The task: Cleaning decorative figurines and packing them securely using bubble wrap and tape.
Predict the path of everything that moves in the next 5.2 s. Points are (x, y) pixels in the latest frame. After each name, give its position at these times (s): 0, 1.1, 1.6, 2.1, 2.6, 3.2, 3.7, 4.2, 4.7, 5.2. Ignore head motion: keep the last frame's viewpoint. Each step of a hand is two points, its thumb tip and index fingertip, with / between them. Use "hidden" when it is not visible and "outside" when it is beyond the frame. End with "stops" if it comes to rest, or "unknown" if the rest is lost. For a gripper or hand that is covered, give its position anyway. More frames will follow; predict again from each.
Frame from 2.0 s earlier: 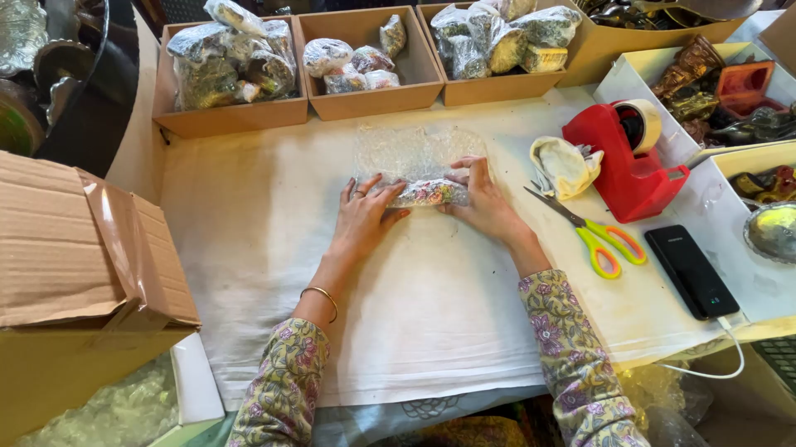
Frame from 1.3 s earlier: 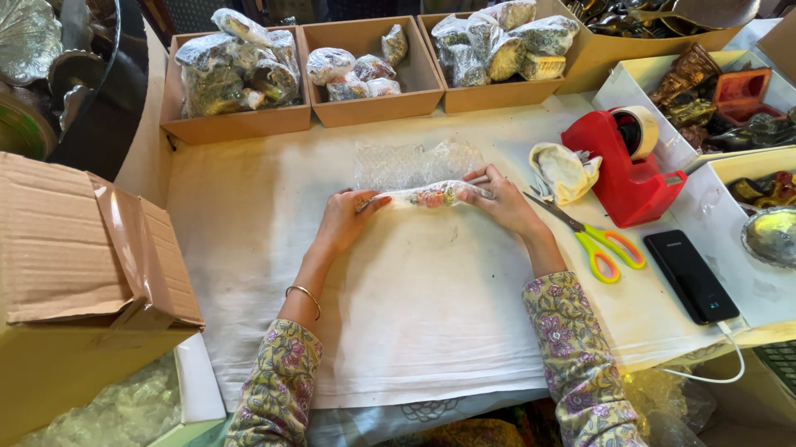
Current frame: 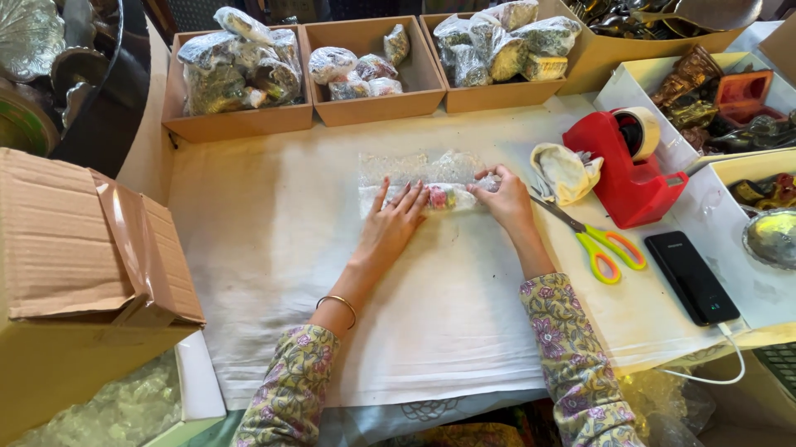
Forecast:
colorful figurine in bubble wrap: (435, 196) (430, 201) (426, 203) (415, 205) (423, 200) (410, 168) (417, 175) (410, 188) (407, 202) (405, 204)
left hand: (423, 217)/(426, 189) (410, 215)/(415, 198) (412, 218)/(406, 199) (388, 220)/(384, 188) (418, 221)/(417, 176) (413, 189)/(404, 174) (423, 190)/(418, 180) (421, 187)/(420, 186) (411, 187)/(404, 187) (399, 180)/(406, 182)
right hand: (467, 189)/(481, 179) (445, 216)/(443, 186) (447, 214)/(445, 189) (449, 197)/(445, 187) (445, 198)/(448, 170) (490, 162)/(465, 148) (434, 187)/(434, 181) (429, 194)/(429, 187) (424, 202)/(420, 194) (415, 212)/(417, 206)

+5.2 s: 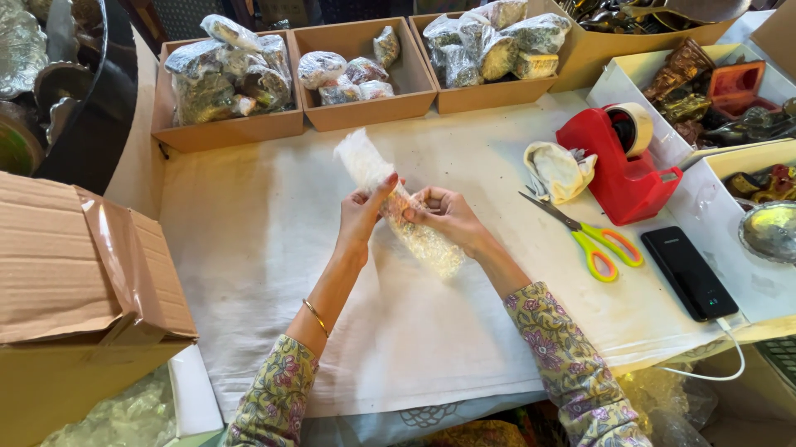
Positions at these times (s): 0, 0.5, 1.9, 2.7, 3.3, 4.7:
left hand: (392, 181)/(399, 183) (389, 191)/(395, 173) (410, 206)/(365, 162) (378, 189)/(376, 176) (403, 217)/(407, 198) (402, 193)/(387, 177)
right hand: (409, 213)/(411, 207) (407, 214)/(411, 212) (415, 206)/(412, 202) (429, 192)/(425, 171) (415, 221)/(413, 206) (409, 224)/(412, 186)

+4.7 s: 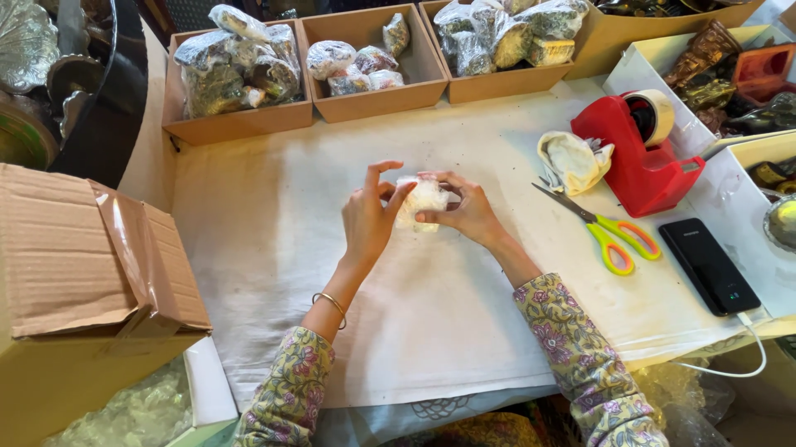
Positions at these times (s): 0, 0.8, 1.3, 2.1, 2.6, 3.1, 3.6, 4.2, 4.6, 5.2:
colorful figurine in bubble wrap: (422, 202) (429, 198) (427, 197) (422, 210) (413, 202) (410, 205) (420, 209) (429, 179) (428, 181) (418, 189)
left hand: (412, 184)/(397, 168) (419, 192)/(406, 161) (428, 202)/(417, 185) (425, 201)/(400, 162) (412, 192)/(398, 188) (411, 195)/(405, 182) (419, 197)/(415, 187) (420, 191)/(408, 181) (421, 196)/(418, 189) (413, 192)/(401, 163)
right hand: (418, 216)/(421, 177) (421, 212)/(425, 172) (424, 210)/(426, 175) (421, 223)/(416, 185) (421, 196)/(435, 179) (422, 207)/(425, 203) (431, 203)/(419, 182) (436, 180)/(444, 158) (437, 181)/(443, 162) (431, 185)/(455, 163)

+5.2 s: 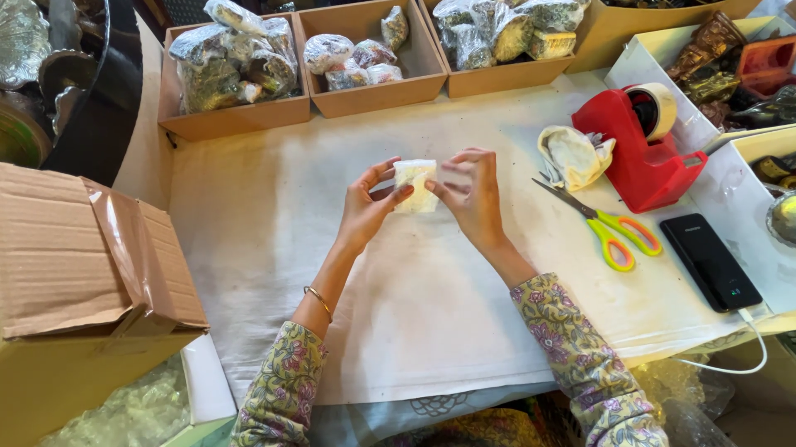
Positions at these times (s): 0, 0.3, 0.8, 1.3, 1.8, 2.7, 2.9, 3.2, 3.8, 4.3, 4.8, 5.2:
colorful figurine in bubble wrap: (415, 185) (413, 187) (417, 189) (424, 194) (420, 202) (414, 182) stops
left hand: (411, 188)/(399, 159) (409, 188)/(397, 159) (410, 191)/(400, 160) (413, 195)/(411, 165) (418, 206)/(416, 175) (412, 183)/(403, 161) stops
right hand: (428, 181)/(453, 159) (419, 199)/(422, 167) (425, 201)/(424, 190) (429, 198)/(430, 168) (428, 199)/(432, 183) (594, 109)/(586, 116) (701, 133)/(710, 118) (707, 174)/(713, 171) (795, 172)/outside outside (705, 151)/(719, 141) (689, 143)/(698, 141)

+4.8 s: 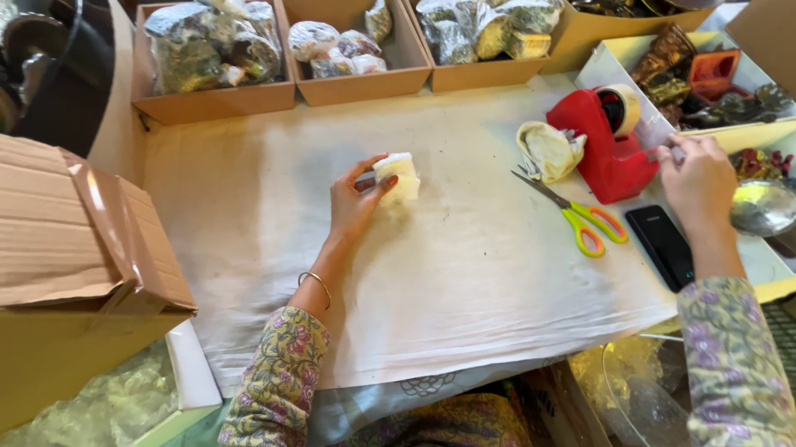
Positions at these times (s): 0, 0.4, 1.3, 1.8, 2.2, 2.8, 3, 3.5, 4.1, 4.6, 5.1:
strip of clear tape: hidden (637, 136) (645, 128) (646, 147) (644, 153) (649, 155) (648, 156) (653, 167) (602, 148) (408, 159) (397, 161)
right hand: (663, 153)/(674, 144) (648, 146)/(655, 144) (659, 127)/(678, 122) (658, 152)/(689, 148) (656, 160)/(683, 162) (653, 159)/(677, 168) (653, 158)/(677, 167) (653, 163)/(677, 170) (611, 147)/(631, 147) (406, 169)/(415, 154) (411, 167)/(402, 149)

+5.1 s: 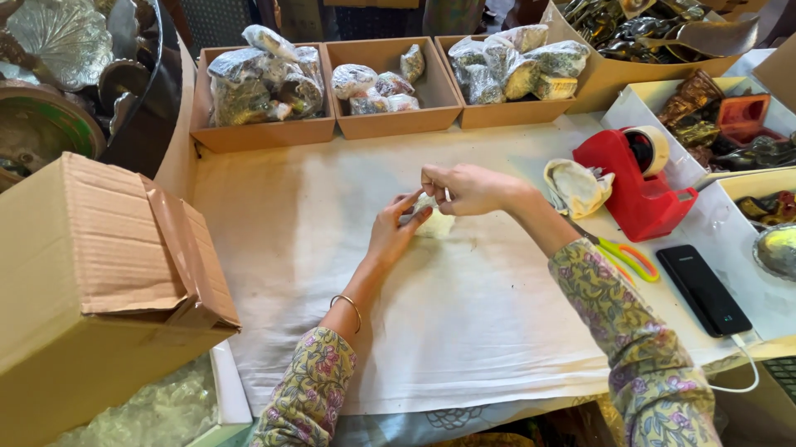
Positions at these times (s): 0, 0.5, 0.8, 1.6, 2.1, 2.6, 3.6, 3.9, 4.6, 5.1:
colorful figurine in bubble wrap: (432, 220) (434, 220) (432, 222) (430, 216) (428, 217) (427, 220) (426, 219) (425, 218) (423, 198) (416, 196)
left hand: (430, 211)/(424, 190) (428, 214)/(423, 199) (429, 211)/(425, 201) (424, 211)/(423, 187) (420, 209)/(423, 191) (427, 215)/(424, 193) (425, 214)/(422, 194) (424, 213)/(422, 193) (414, 221)/(440, 190) (419, 206)/(417, 191)
right hand: (443, 207)/(434, 190) (429, 215)/(413, 194) (432, 213)/(414, 195) (447, 191)/(456, 172) (433, 206)/(440, 186) (431, 205)/(429, 194) (435, 214)/(424, 195) (437, 211)/(425, 193) (446, 195)/(435, 189) (435, 210)/(430, 191)

